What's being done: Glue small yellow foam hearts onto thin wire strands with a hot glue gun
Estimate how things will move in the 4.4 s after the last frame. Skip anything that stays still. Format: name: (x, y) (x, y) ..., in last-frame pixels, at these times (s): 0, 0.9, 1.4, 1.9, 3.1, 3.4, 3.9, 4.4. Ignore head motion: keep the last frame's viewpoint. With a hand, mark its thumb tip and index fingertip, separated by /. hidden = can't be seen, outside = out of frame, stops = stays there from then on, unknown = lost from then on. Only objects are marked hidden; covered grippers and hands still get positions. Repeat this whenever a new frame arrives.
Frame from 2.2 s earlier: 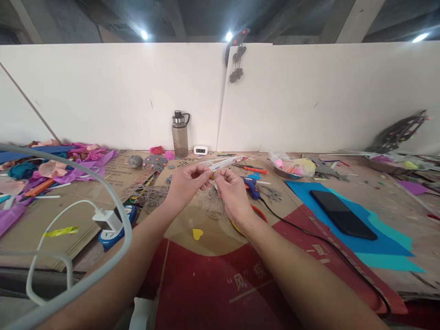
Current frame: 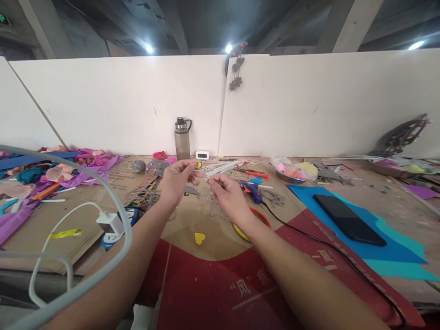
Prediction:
thin wire with small yellow foam heart: (199, 167) (195, 163) (195, 163) (193, 163) (194, 162) stops
blue hot glue gun: (252, 192) (252, 192) (243, 178) (230, 157) (217, 169) stops
left hand: (199, 163)/(198, 164) (196, 161)/(194, 160) (194, 162)/(192, 163) (193, 161)/(190, 162) stops
right hand: (210, 180)/(211, 186) (243, 174)/(245, 180) unknown

